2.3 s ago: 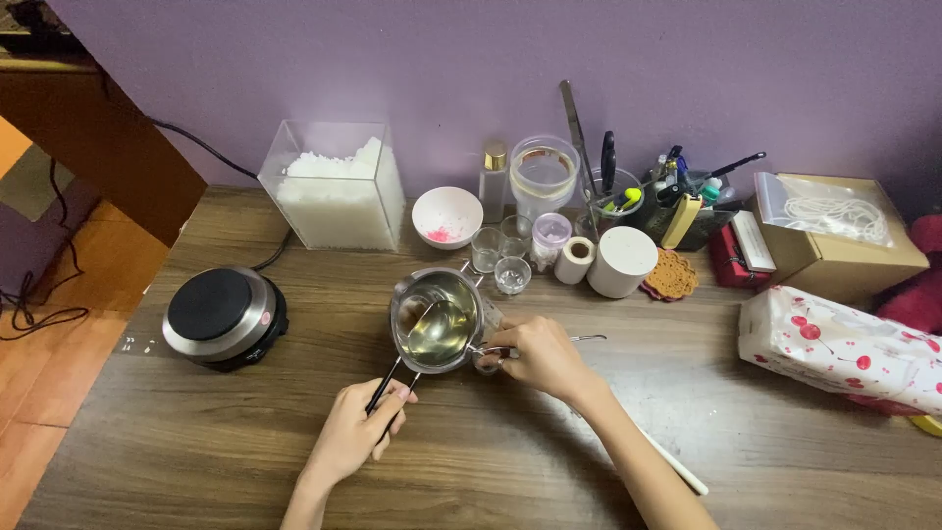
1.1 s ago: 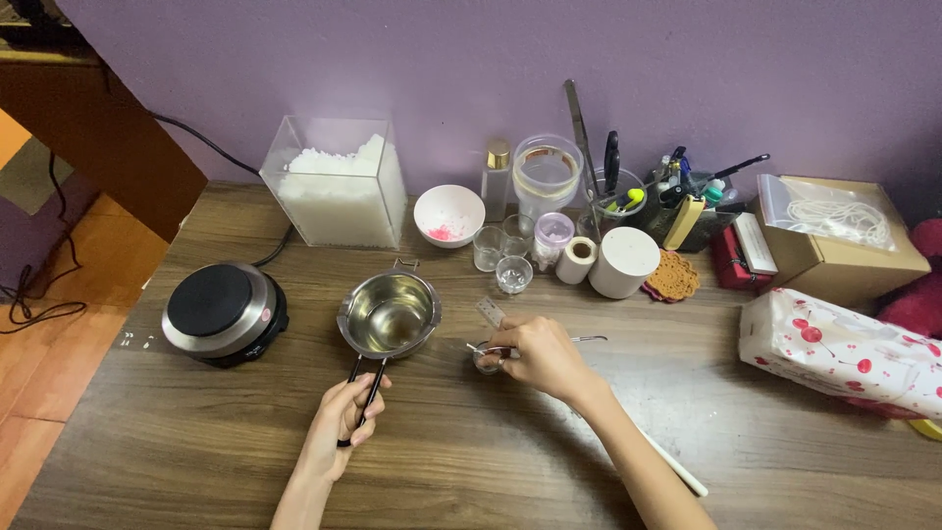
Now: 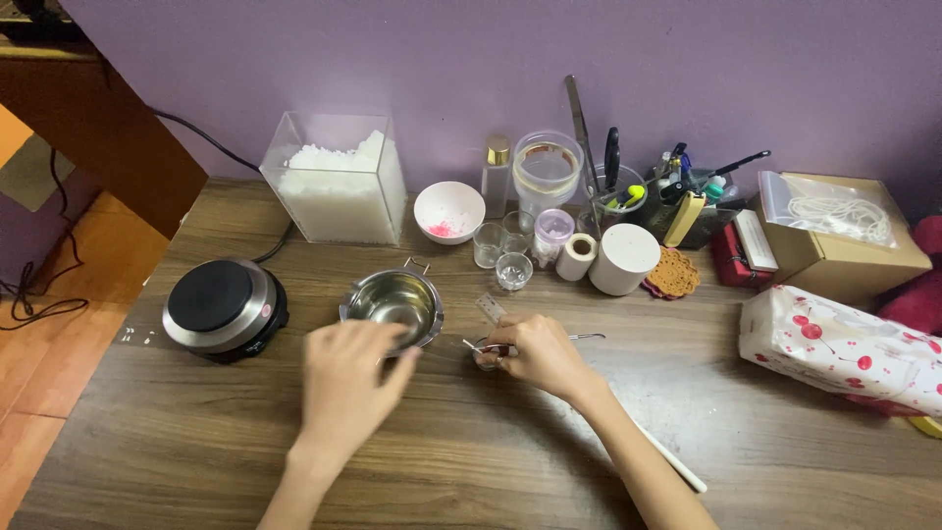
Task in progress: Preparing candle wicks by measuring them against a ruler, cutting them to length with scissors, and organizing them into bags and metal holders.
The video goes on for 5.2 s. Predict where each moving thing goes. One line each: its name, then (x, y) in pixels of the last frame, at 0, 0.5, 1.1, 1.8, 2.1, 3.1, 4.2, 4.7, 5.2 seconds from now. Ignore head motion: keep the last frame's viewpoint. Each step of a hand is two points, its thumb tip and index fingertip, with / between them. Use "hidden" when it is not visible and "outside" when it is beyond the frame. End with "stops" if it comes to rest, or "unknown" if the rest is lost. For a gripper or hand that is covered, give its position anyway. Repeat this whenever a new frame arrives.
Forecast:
thin metal wax tool: (542, 343) (538, 343) (536, 344) (574, 285) (576, 282) (577, 284) (534, 320) (521, 325) (517, 328)
left hand: (418, 350)/(408, 330) (463, 356)/(461, 344) (458, 353)/(457, 350) (451, 352)/(454, 347) (458, 354)/(460, 348) stops
right hand: (480, 360)/(487, 353) (488, 362)/(489, 351) (485, 361)/(483, 353) (552, 279)/(540, 278) (568, 272)/(563, 314) (569, 272)/(545, 289) (533, 297)/(535, 329) (513, 304)/(522, 336) (507, 307)/(516, 337)

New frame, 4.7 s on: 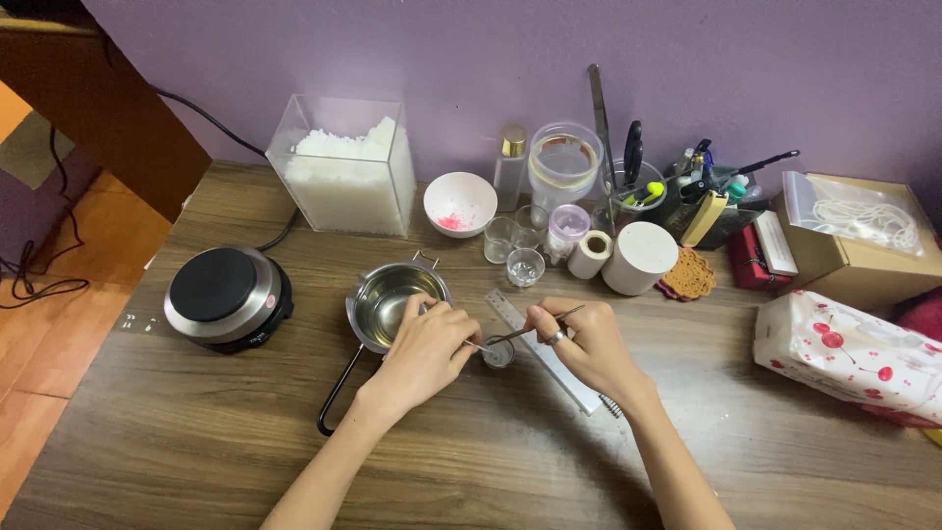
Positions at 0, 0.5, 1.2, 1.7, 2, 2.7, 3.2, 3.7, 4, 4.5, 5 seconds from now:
thin metal wax tool: (536, 325) (532, 327) (564, 314) (546, 300) (510, 315) (505, 321) (506, 314) (583, 287) (587, 313) (547, 329) (545, 333)
right hand: (529, 303)/(536, 336) (523, 306)/(530, 337) (566, 287)/(559, 320) (530, 294)/(525, 295) (497, 320)/(497, 332) (495, 334)/(492, 340) (486, 339)/(483, 339) (564, 262)/(542, 282) (591, 279)/(581, 306) (542, 311)/(553, 333) (542, 317)/(553, 338)

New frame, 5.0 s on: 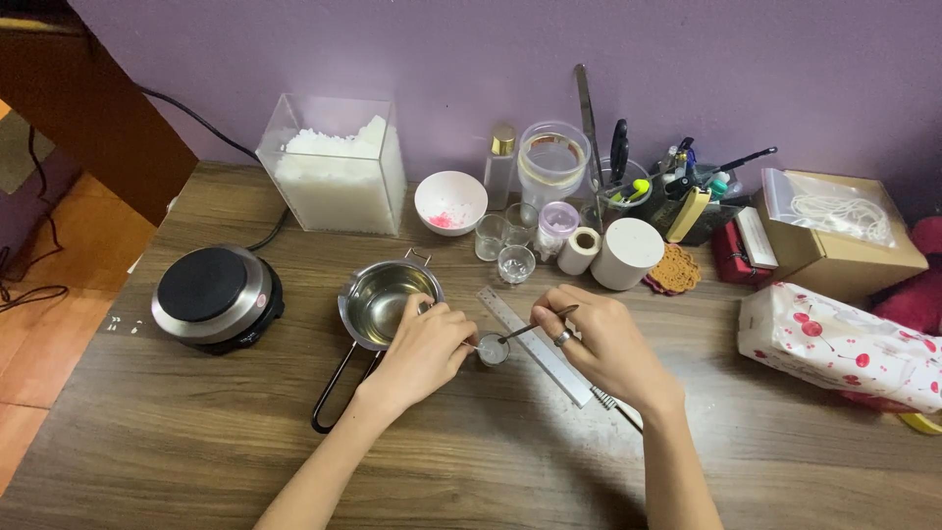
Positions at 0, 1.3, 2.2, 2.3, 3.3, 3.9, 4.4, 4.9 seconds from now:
thin metal wax tool: (539, 324) (536, 326) (695, 255) (695, 256) (717, 272) (716, 273) stops
left hand: (469, 353)/(469, 345) (469, 352)/(468, 347) (473, 348)/(470, 344) (473, 348)/(470, 344) (471, 350)/(471, 344) (468, 354)/(469, 344) (467, 355)/(464, 344) (494, 365)/(478, 319)
right hand: (535, 309)/(546, 329) (532, 316)/(542, 332) (727, 229)/(694, 253) (732, 228)/(698, 254) (782, 238)/(749, 265) (783, 239)/(749, 266) (782, 240)/(748, 268) (767, 239)/(738, 262)

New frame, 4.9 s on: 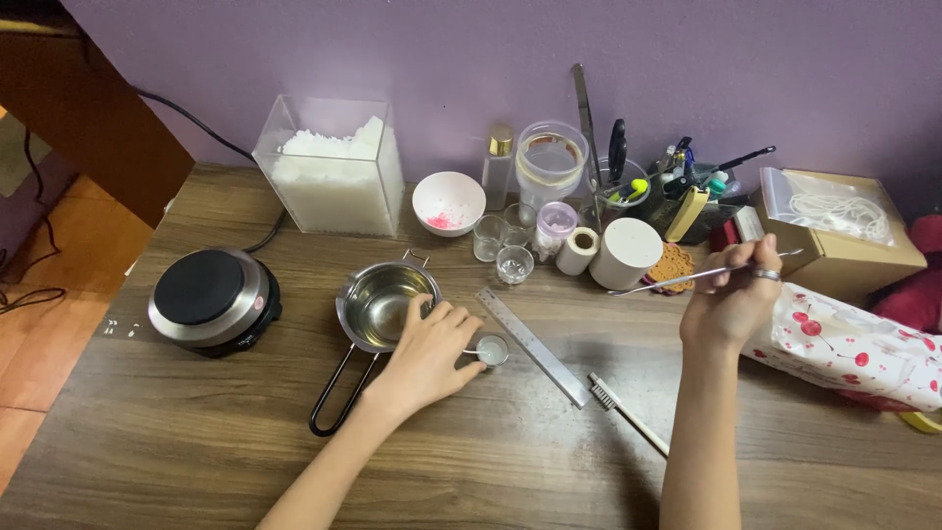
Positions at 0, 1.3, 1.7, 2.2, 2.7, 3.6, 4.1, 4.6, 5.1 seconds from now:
thin metal wax tool: (706, 272) (661, 275) (659, 274) (651, 279) (647, 278) (515, 332) (467, 304) stops
short white candle wick: (474, 352) hidden hidden (475, 319) (493, 317) (471, 285) stops
left hand: (492, 367)/(476, 321) (495, 372)/(488, 342) (502, 373)/(499, 316) (514, 377)/(473, 354) (505, 372)/(481, 355) (496, 346)/(504, 344) (472, 322)/(472, 321) (465, 324)/(468, 321) (461, 321)/(465, 318)
right hand: (764, 239)/(736, 262) (702, 230)/(665, 269) (697, 230)/(662, 269) (685, 232)/(653, 272) (667, 233)/(641, 276) (514, 319)/(503, 314) (533, 375)/(515, 343) (490, 369)/(496, 312) (483, 363)/(484, 303)

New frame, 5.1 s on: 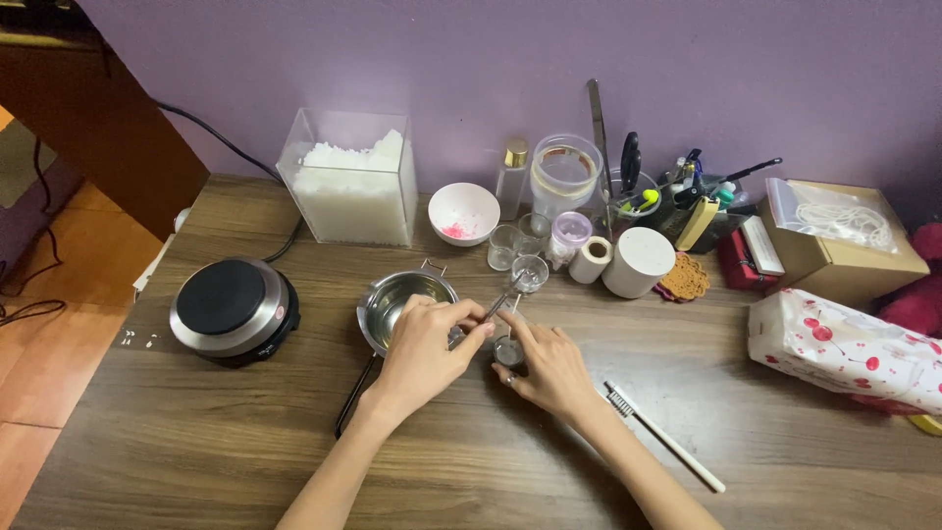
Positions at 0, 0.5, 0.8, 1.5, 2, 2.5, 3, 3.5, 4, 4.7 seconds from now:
thin metal wax tool: (487, 315) (493, 317) (488, 314) (492, 308) (488, 331) (521, 341) (488, 311) (436, 291) (437, 297) (422, 317)
small glass candle cup: (509, 352) (499, 340) (494, 338) (485, 330) stops
clear faceted glass cup: (528, 274) (528, 274) (528, 274) (532, 270) (536, 292) (523, 376) (517, 378) (514, 370) stops
left hand: (487, 328)/(491, 324) (492, 330)/(495, 322) (489, 325)/(491, 320) (494, 321)/(495, 316) (510, 337)/(515, 330) (527, 353)/(521, 352) (492, 328)/(493, 319) (432, 305)/(435, 299) (426, 306)/(436, 303) (414, 307)/(426, 304)
right hand: (501, 370)/(502, 310) (485, 355)/(487, 297) (491, 357)/(491, 306) (526, 292)/(542, 255) (525, 318)/(547, 274) (506, 397)/(530, 351) (512, 384)/(526, 336) (427, 280)/(428, 261) (441, 310)/(440, 297) (435, 344)/(433, 340)

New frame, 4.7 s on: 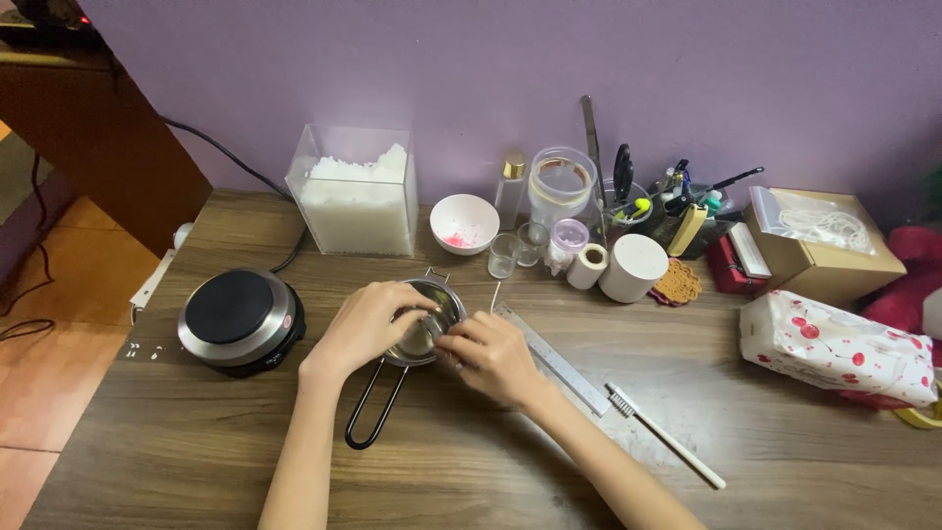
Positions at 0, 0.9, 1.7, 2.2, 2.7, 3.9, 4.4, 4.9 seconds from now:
clear zip bag of wick string: (812, 219) (812, 219) (812, 219) (849, 215) outside (607, 369) (591, 369) (593, 372)
left hand: (423, 314)/(434, 312) (454, 330)/(459, 329) unknown
right hand: (443, 350)/(441, 346) (517, 348)/(517, 341) (731, 210)/(719, 208) (778, 217)/(769, 210) (858, 312)/(874, 358) (610, 326)/(620, 316) (594, 359)/(600, 340) (604, 352)/(602, 355)

